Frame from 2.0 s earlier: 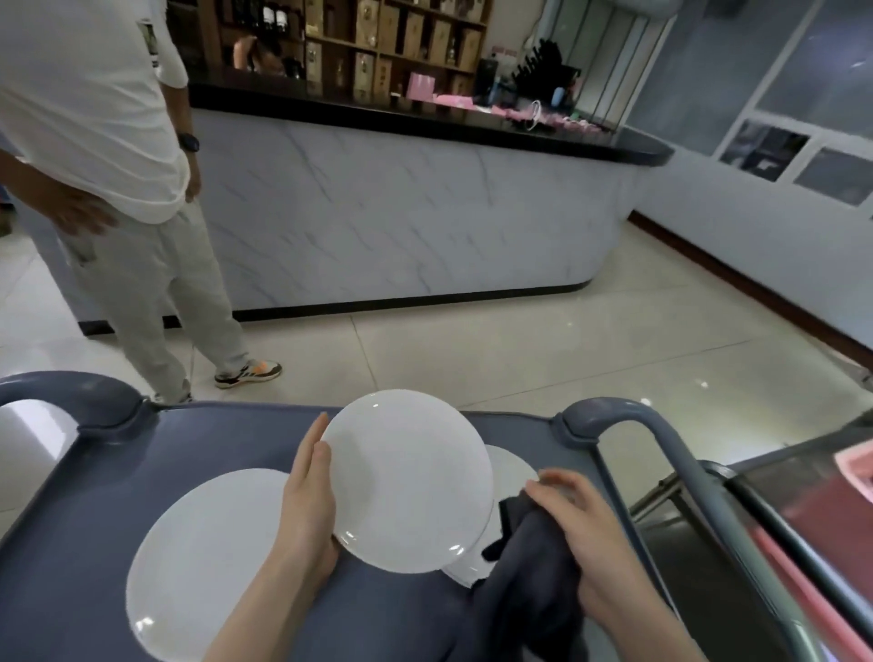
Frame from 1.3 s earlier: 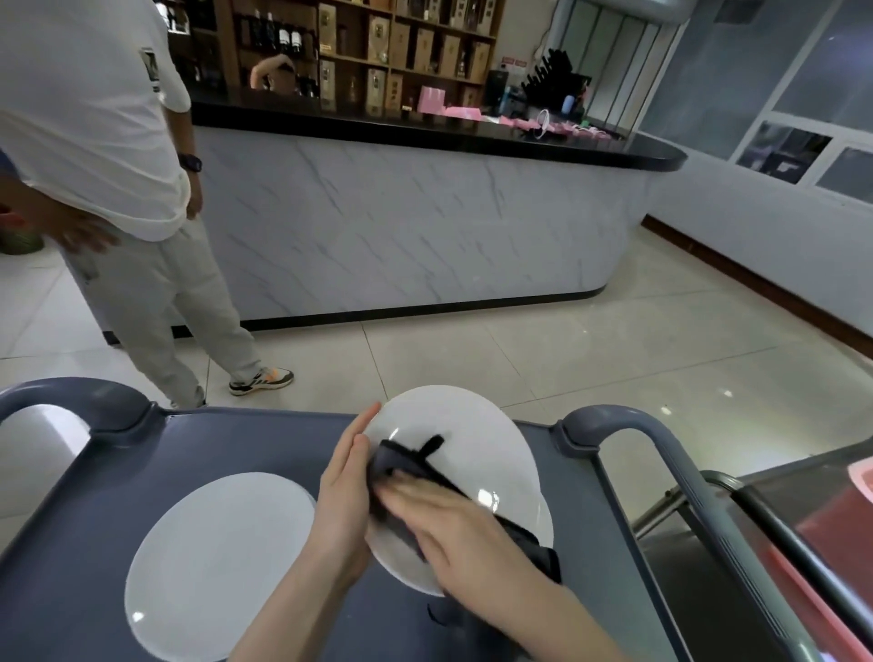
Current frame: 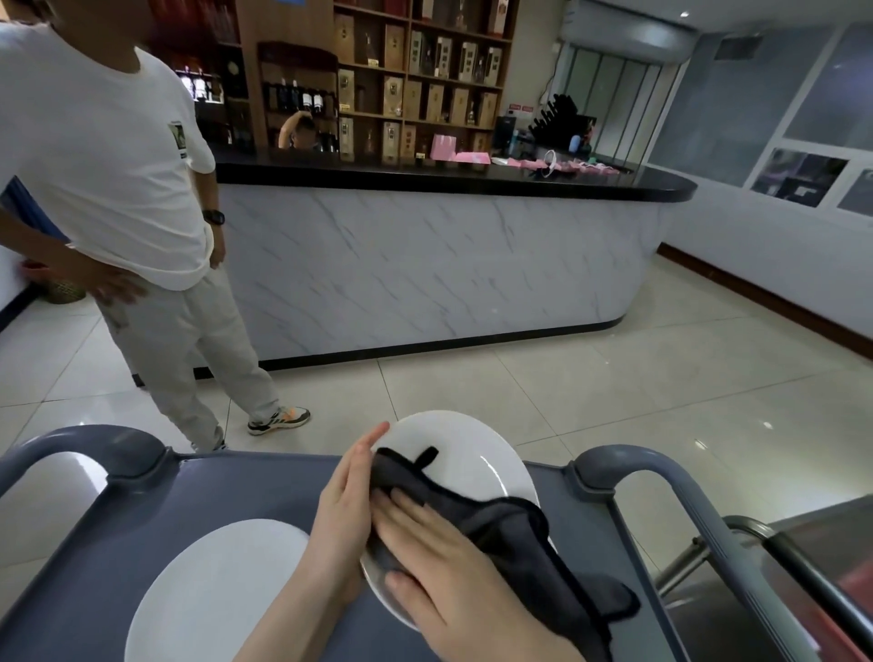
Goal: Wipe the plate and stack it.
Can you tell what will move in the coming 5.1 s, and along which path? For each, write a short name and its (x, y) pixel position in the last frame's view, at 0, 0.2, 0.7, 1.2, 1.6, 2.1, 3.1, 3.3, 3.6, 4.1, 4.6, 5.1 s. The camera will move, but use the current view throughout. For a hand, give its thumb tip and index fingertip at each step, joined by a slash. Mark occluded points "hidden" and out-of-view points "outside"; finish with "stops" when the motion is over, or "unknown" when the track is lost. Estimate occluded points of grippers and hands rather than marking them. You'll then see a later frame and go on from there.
white round plate: (450, 519) (454, 524) (440, 503) (447, 539) (447, 507) (454, 534) (439, 548) (432, 503) (446, 529) (457, 498) (455, 553) (460, 525)
dark gray cloth: (498, 546) (485, 532) (455, 552) (507, 516) (487, 553) (479, 603) (492, 592) (460, 617) (489, 586) (466, 603) (542, 588) (477, 625)
left hand: (366, 441)/(398, 424) (375, 456)/(398, 431) (357, 454)/(375, 426) (373, 466)/(390, 439) (367, 446)/(383, 421) (397, 469)/(410, 433) (398, 466)/(408, 428) (373, 461)/(365, 423) (406, 457)/(412, 419) (388, 460)/(379, 425) (431, 461)/(447, 445) (395, 473)/(403, 455)
right hand: (386, 564)/(368, 494) (400, 494)/(392, 438) (382, 589)/(369, 523) (429, 527)/(415, 475) (427, 596)/(408, 533) (458, 452)/(466, 401) (476, 464)/(472, 443) (498, 517)/(505, 488) (503, 483)/(506, 459) (521, 506)/(525, 490) (492, 478)/(488, 465) (523, 503)/(525, 487)

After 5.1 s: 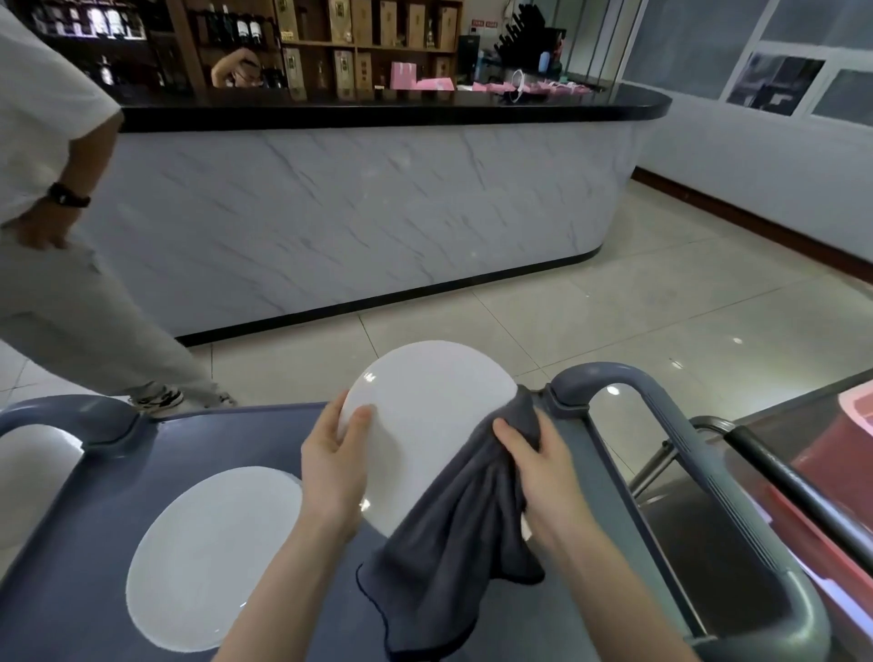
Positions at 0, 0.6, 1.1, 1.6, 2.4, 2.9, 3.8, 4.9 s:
white round plate: (432, 445) (434, 429) (424, 463) (433, 443) (436, 430) (419, 469) (428, 412) (439, 450)
dark gray cloth: (454, 530) (449, 522) (511, 491) (437, 544) (463, 520) (498, 501) (436, 514) (485, 530)
left hand: (364, 403)/(370, 386) (362, 401)/(366, 388) (393, 384)/(405, 369) (364, 412)/(368, 396) (365, 422)/(356, 404) (368, 392)/(379, 381) (348, 391)/(357, 383) (386, 382)/(384, 369)
right hand: (493, 418)/(494, 403) (496, 427)/(497, 416) (459, 387)/(458, 382) (495, 441)/(496, 433) (501, 411)/(502, 399) (469, 406)/(463, 392) (489, 423)/(493, 410) (503, 411)/(502, 394)

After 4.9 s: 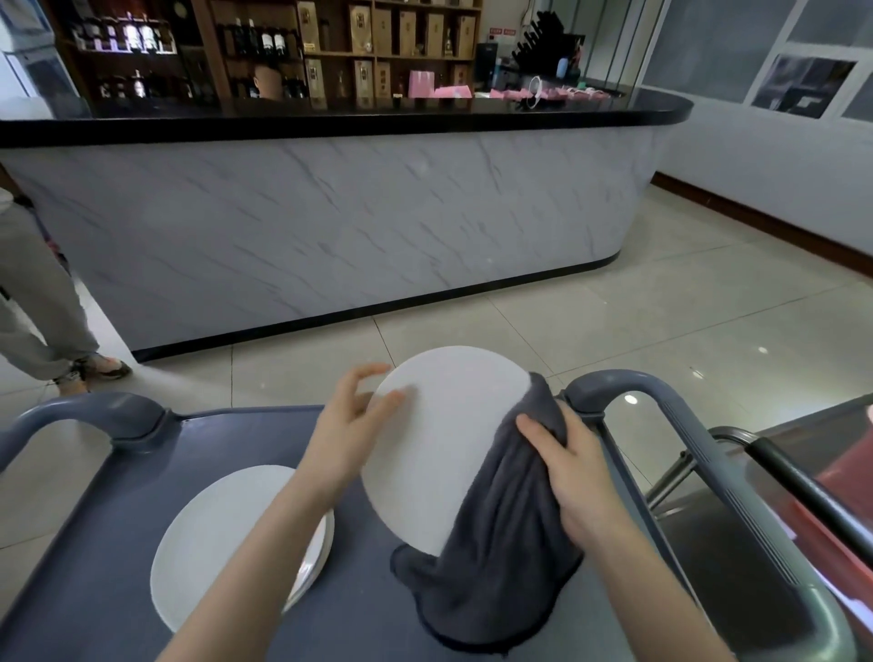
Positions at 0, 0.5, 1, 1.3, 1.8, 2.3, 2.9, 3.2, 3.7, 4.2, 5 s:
white round plate: (453, 452) (445, 452) (418, 473) (429, 459) (397, 436) (398, 435) (403, 438) (373, 438) (384, 431) (408, 417) (444, 427)
dark gray cloth: (498, 532) (487, 528) (446, 508) (446, 521) (407, 543) (415, 540) (394, 500) (393, 519) (408, 526) (425, 500) (488, 565)
left hand: (402, 384)/(400, 371) (378, 401)/(393, 417) (383, 423)/(384, 434) (376, 435)/(369, 410) (330, 401)/(332, 373) (336, 401)/(339, 367) (343, 406)/(351, 367) (318, 401)/(321, 360) (325, 393)/(323, 358) (344, 385)/(341, 351) (381, 387)/(382, 360)
right hand: (517, 414)/(516, 398) (510, 428)/(510, 411) (452, 507)/(416, 479) (454, 523)/(439, 465) (432, 484)/(435, 427) (412, 493)/(414, 432) (377, 417)/(373, 361) (441, 392)/(447, 350) (446, 435)/(464, 381) (415, 519)/(403, 457) (567, 502)/(550, 461)

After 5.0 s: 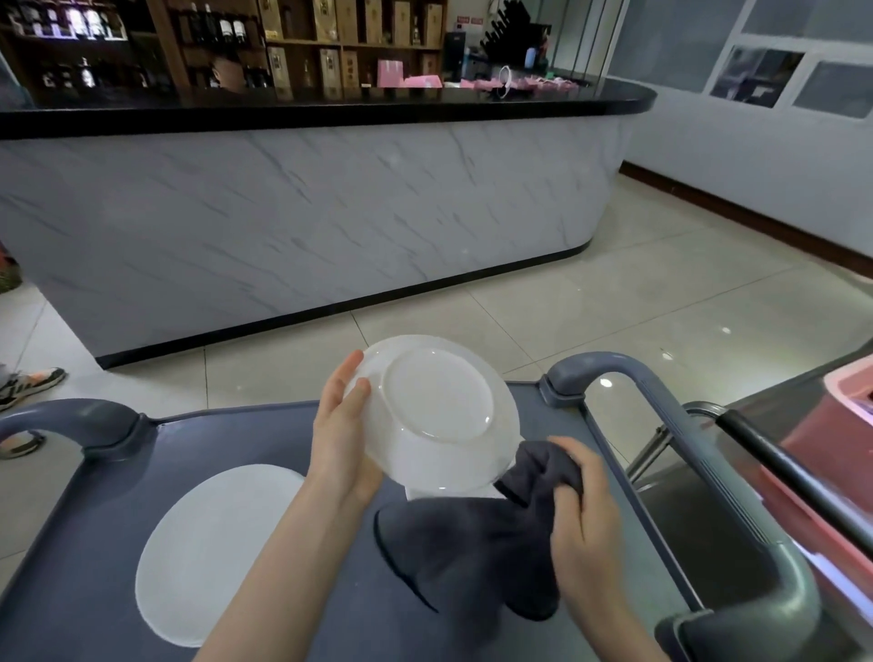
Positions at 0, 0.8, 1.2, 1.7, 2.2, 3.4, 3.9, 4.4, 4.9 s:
white round plate: (434, 415) (522, 419) (522, 446) (498, 456) (474, 478) (489, 476) stops
white round plate: (225, 554) (225, 554) (225, 554) (225, 554) (225, 554) (225, 554) (226, 550) (222, 544) (269, 504)
dark gray cloth: (484, 546) (582, 523) (595, 548) (601, 584) (574, 590) (411, 570) (344, 625) (330, 646) (368, 618)
left hand: (369, 378)/(369, 351) (455, 386)/(456, 397) (452, 417)/(459, 418) (430, 446)/(434, 442) (411, 486)/(416, 494) (218, 522)/(218, 502) (157, 578)/(153, 538) (156, 570)/(154, 532) (183, 486)/(185, 449)
right hand: (558, 480)/(540, 441) (590, 415)/(590, 422) (593, 442)/(593, 445) (566, 473)/(560, 423) (531, 481)/(521, 455) (345, 504)/(354, 477) (294, 542)/(299, 518) (295, 546)/(283, 523) (382, 465)/(396, 456)

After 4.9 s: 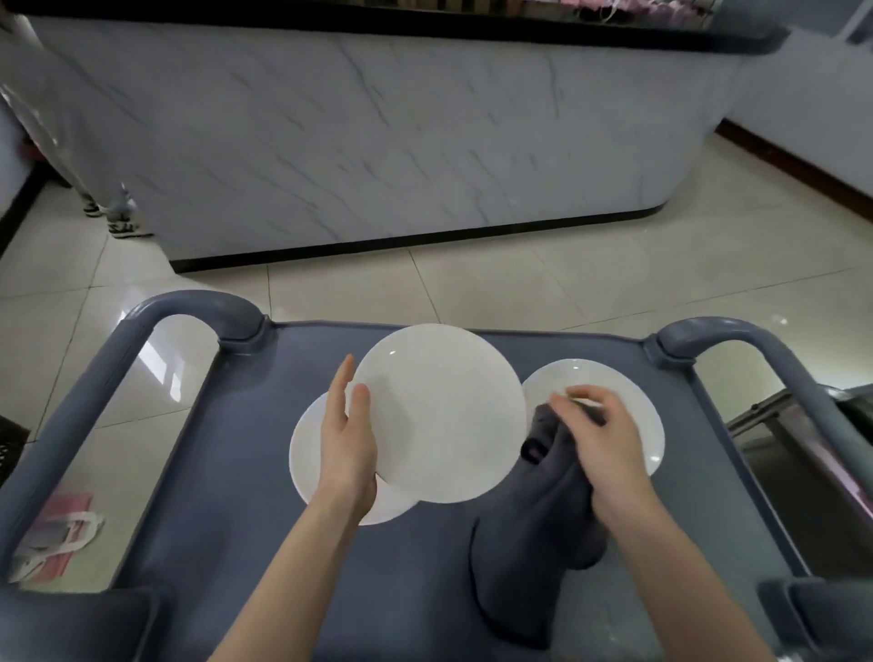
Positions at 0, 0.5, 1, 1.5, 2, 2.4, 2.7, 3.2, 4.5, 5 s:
white round plate: (435, 412) (539, 383) (551, 386) (572, 381) (555, 385) (534, 373) (544, 380) (538, 393) (528, 375) (545, 398)
dark gray cloth: (536, 525) (593, 431) (607, 429) (585, 447) (580, 434) (568, 453) (577, 390) (575, 444) (572, 482) (634, 410)
left hand: (358, 383)/(353, 350) (439, 356)/(448, 312) (444, 346)/(453, 307) (464, 327)/(474, 298) (453, 331)/(464, 295) (435, 325)/(449, 290) (446, 325)/(460, 293) (446, 337)/(457, 307) (464, 338)/(446, 296) (490, 342)/(478, 295)
right hand: (552, 392)/(563, 386) (556, 459)/(520, 426) (562, 347)/(539, 313) (518, 331)/(504, 290) (553, 354)/(537, 307) (522, 445)/(491, 401) (532, 339)/(511, 298) (563, 379)/(540, 338) (585, 385)/(597, 351) (577, 331)/(577, 305)

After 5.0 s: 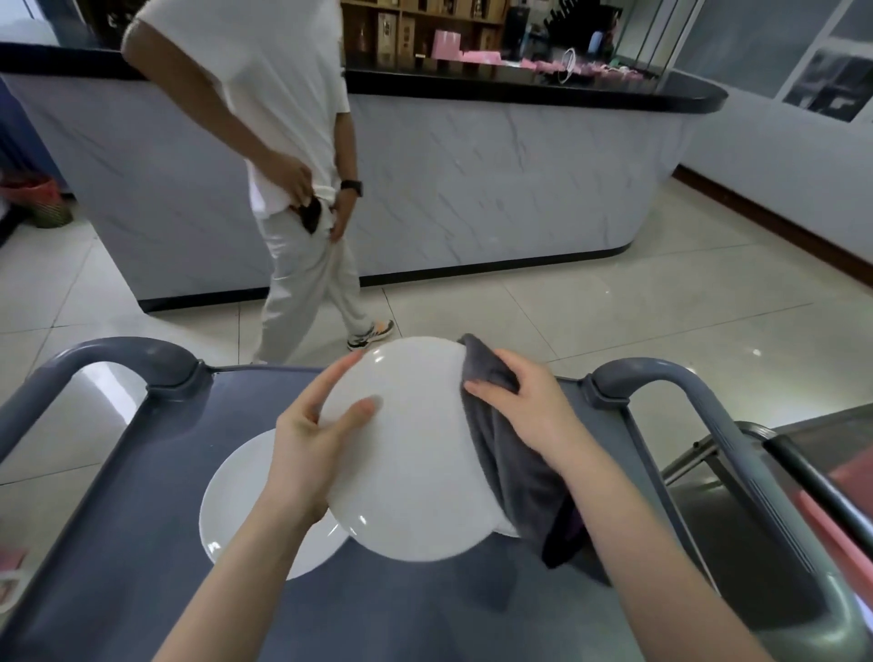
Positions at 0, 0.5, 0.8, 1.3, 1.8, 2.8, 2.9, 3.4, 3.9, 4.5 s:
white round plate: (419, 449) (420, 458) (425, 414) (429, 470) (428, 454) (427, 421) (437, 431) (442, 462) stops
dark gray cloth: (518, 457) (514, 451) (459, 523) (546, 496) (490, 507) (485, 534) (457, 530) (551, 493) (521, 502) (500, 500)
left hand: (374, 392)/(357, 348) (395, 394)/(397, 348) (368, 386)/(338, 348) (413, 379)/(432, 352) (376, 380)/(392, 352) (348, 386)/(354, 352) (360, 406)/(360, 373) (422, 388)/(428, 360) (403, 401)/(404, 376) (403, 395)/(405, 368)
right hand: (466, 380)/(467, 354) (445, 383)/(441, 342) (487, 415)/(504, 392) (466, 392)/(458, 353) (485, 407)/(491, 379) (497, 414)/(501, 397) (501, 430)/(507, 419) (484, 387)/(482, 361) (483, 400)/(491, 374) (492, 395)/(501, 372)

